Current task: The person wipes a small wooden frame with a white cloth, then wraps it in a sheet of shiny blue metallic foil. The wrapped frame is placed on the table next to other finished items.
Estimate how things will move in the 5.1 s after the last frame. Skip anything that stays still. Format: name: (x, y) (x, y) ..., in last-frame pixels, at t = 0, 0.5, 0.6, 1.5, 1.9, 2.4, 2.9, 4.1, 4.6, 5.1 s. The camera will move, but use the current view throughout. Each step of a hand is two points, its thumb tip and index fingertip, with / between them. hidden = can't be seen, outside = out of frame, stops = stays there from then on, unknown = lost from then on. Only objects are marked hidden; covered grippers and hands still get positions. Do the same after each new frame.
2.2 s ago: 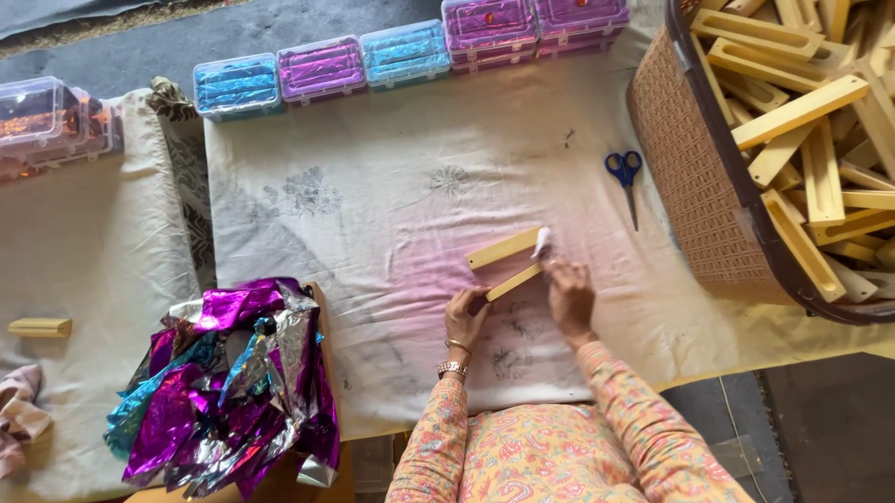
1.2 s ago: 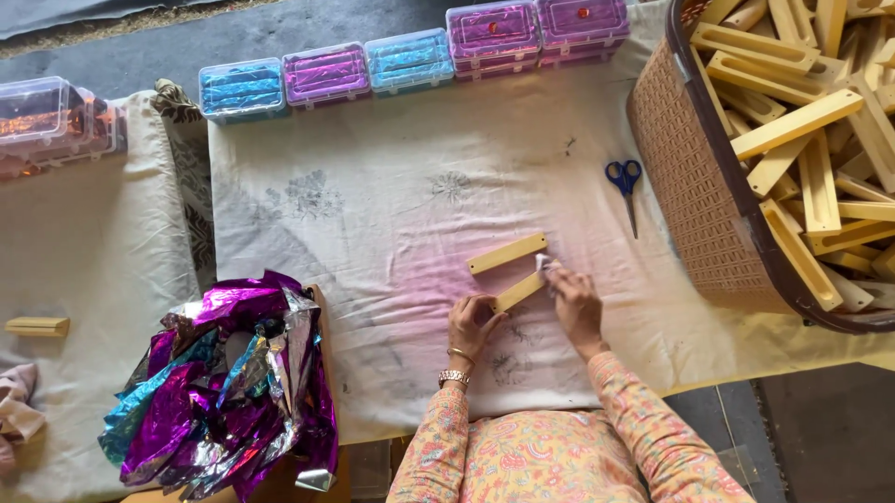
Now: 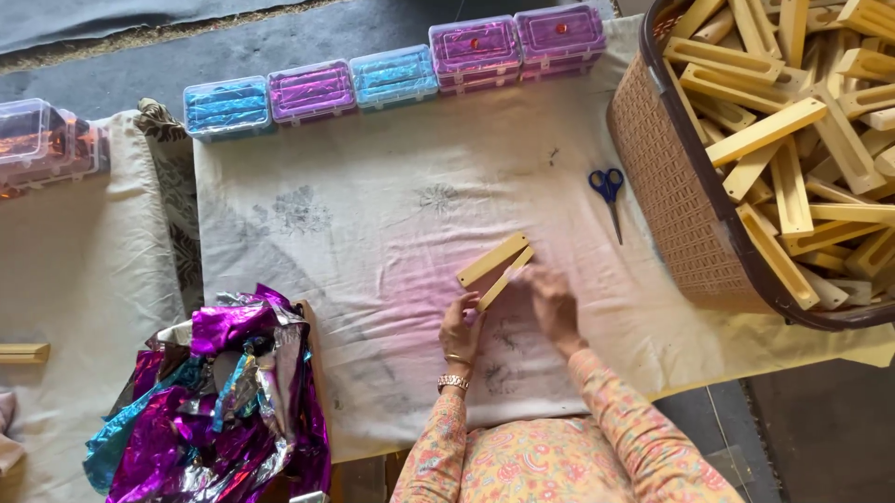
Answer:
small yellow wooden frame: (505, 278) (502, 290) (504, 289) (515, 283) (508, 294) (512, 292) (510, 292) (522, 284) (450, 274) (427, 266)
pinkish white cloth: (522, 275) (523, 273) (522, 272) (504, 297) (512, 283) (531, 272) (523, 279) (489, 311) (570, 285) (572, 288)
left hand: (485, 311)/(474, 292) (485, 313)/(450, 279) (486, 312)/(451, 278) (493, 317)/(477, 297) (492, 318)/(480, 301) (495, 319)/(479, 302) (492, 320)/(478, 303) (492, 321)/(482, 303) (437, 311)/(417, 294) (480, 293)/(456, 270)
right hand: (535, 286)/(522, 271) (538, 280)/(523, 267) (532, 280)/(516, 271) (511, 295)/(507, 289) (517, 285)/(518, 278) (524, 277)/(527, 273) (518, 278)/(521, 274) (496, 308)/(497, 302) (570, 291)/(569, 279) (566, 294)/(572, 287)

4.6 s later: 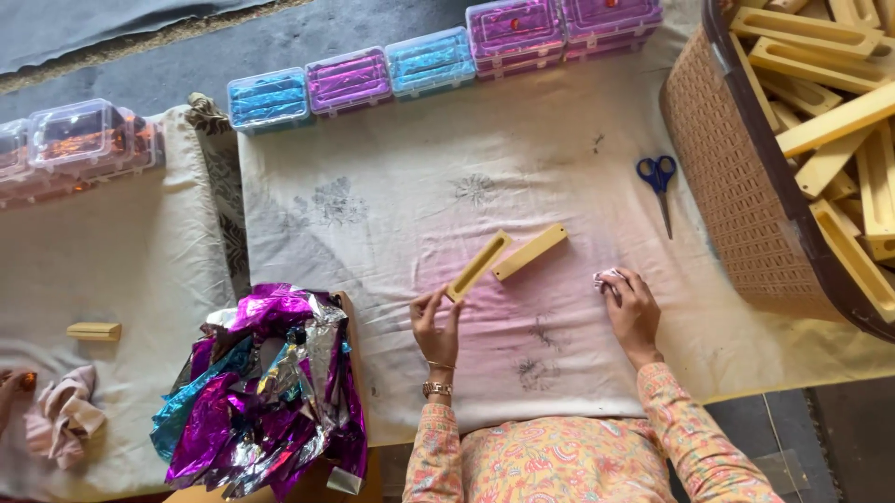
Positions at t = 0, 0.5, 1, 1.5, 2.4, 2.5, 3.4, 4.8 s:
small yellow wooden frame: (478, 265) (452, 257) stops
small yellow wooden frame: (530, 251) (530, 251) (555, 277) (554, 280) stops
pinkish white cloth: (604, 281) (606, 285) (524, 293) (529, 298) (528, 292) (524, 294) (539, 281) (534, 279)
left hand: (464, 303)/(444, 285) (509, 285)/(485, 261) (522, 316)/(511, 296) stops
right hand: (603, 287)/(603, 275) (599, 291)/(606, 283) (531, 315)/(515, 299) (531, 323)/(525, 306) (544, 306)/(530, 291) (538, 310)/(525, 294) (541, 295)/(539, 287) (543, 303)/(532, 290)

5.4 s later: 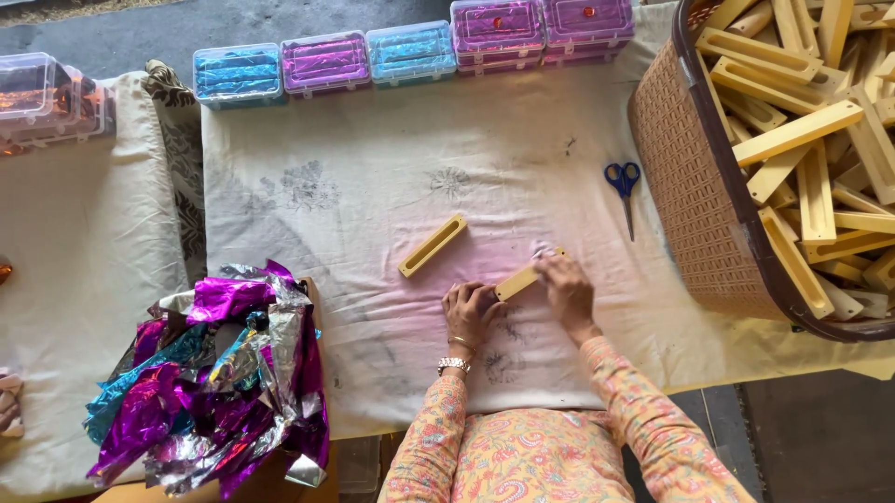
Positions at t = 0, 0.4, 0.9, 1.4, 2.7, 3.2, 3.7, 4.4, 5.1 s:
pinkish white cloth: (544, 254) (518, 273) (518, 271) (531, 262) (501, 280) (505, 276) (509, 277) (522, 275) (554, 246)
right hand: (533, 274)/(534, 263) (523, 291)/(513, 285) (520, 292)/(517, 282) (532, 279)/(526, 274) (524, 294)/(506, 282) (516, 290)/(505, 275) (515, 295)/(505, 281) (527, 289)/(519, 277) (558, 256)/(551, 246)

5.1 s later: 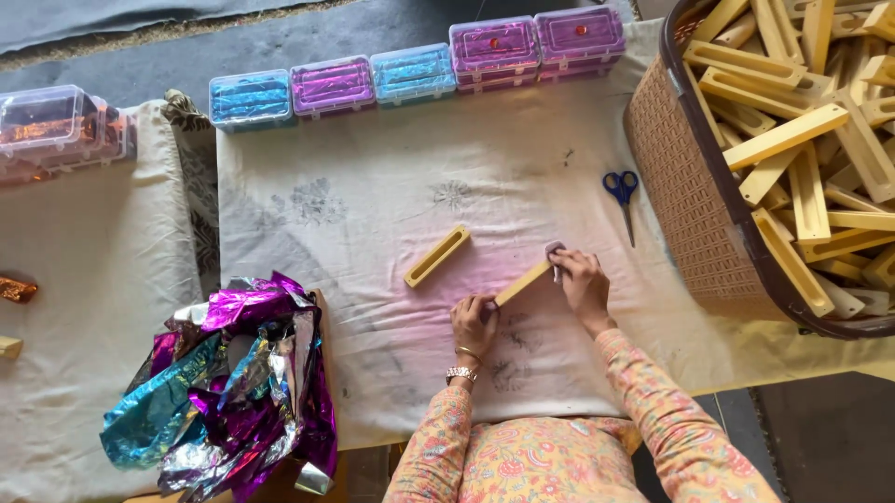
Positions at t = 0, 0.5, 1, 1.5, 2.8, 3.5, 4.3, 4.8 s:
pinkish white cloth: (557, 256) (498, 286) (491, 288) (499, 282) (530, 270) (494, 286) (542, 258) (549, 254)
right hand: (561, 265)/(553, 255) (516, 305)/(502, 289) (503, 298)/(496, 281) (510, 293)/(504, 273) (543, 285)/(527, 277) (510, 311)/(493, 291) (549, 276)/(533, 259) (559, 274)/(545, 256)

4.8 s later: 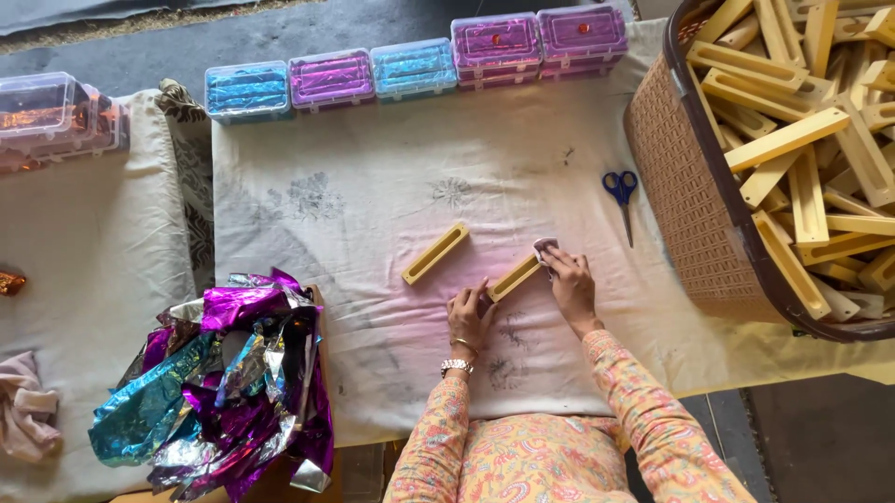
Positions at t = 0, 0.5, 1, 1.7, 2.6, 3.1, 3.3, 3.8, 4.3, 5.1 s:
small yellow wooden frame: (436, 253) (436, 253) (436, 253) (436, 253) (436, 253) (441, 253) (455, 256) hidden hidden hidden
small yellow wooden frame: (519, 274) (534, 267) (541, 273) (540, 270) (534, 276) (536, 287) (541, 278) (503, 287) stops
pinkish white cloth: (545, 250) (503, 284) (516, 287) (514, 282) (606, 240) (615, 245) stops
left hand: (497, 305)/(484, 278) (497, 293)/(493, 291) (509, 308)/(500, 286) (510, 301)/(504, 292) (509, 303)/(495, 285) (423, 277)/(412, 261) (431, 282)/(427, 269) (473, 310)/(457, 270) (470, 307)/(468, 288) (470, 301)/(458, 274)
right hand: (555, 271)/(541, 252) (528, 303)/(512, 281) (530, 317)/(511, 292) (533, 303)/(519, 285) (603, 258)/(614, 227) (545, 295)/(535, 270) (551, 290)/(551, 267) (524, 293)/(511, 271) (534, 286)/(524, 261) (543, 291)/(536, 270)

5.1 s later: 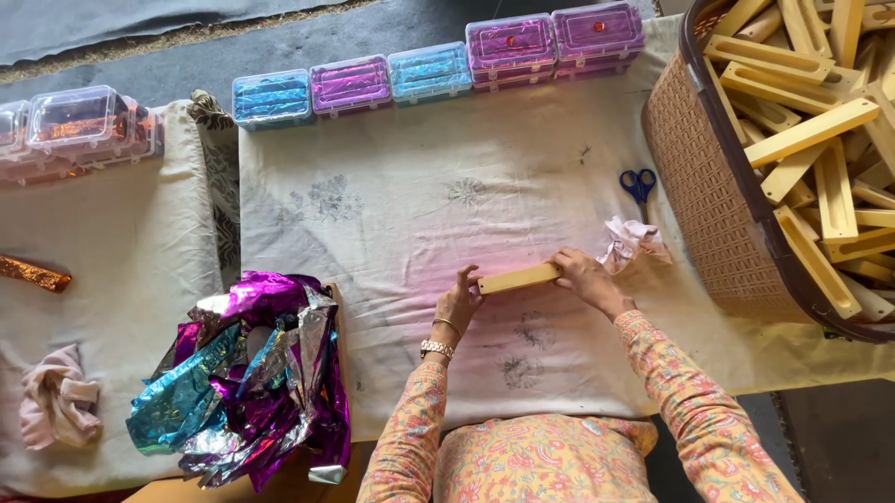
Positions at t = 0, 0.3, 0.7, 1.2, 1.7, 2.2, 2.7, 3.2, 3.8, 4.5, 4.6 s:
blue metallic foil sheet: (179, 395) (179, 395) (179, 395) (179, 395) (195, 361) (133, 358) (514, 303) (535, 290) (520, 278) (547, 301) (547, 302)
left hand: (484, 293)/(471, 265) (486, 291)/(473, 268) (478, 310)/(455, 282) (124, 498)/(125, 490) (157, 364)/(143, 373) (152, 321)/(153, 335) (546, 333)/(539, 321) (525, 295)/(514, 293) (454, 288)/(442, 292) (520, 291)/(479, 260) (516, 286)/(486, 269)
right hand: (556, 282)/(549, 261) (560, 281)/(554, 260) (555, 283)/(575, 237) (555, 252)/(563, 232) (516, 271)/(513, 262) (515, 280)/(513, 269) (531, 288)/(524, 283) (557, 281)/(545, 277) (584, 274)/(595, 264) (570, 257)/(564, 253) (570, 259)/(563, 254)

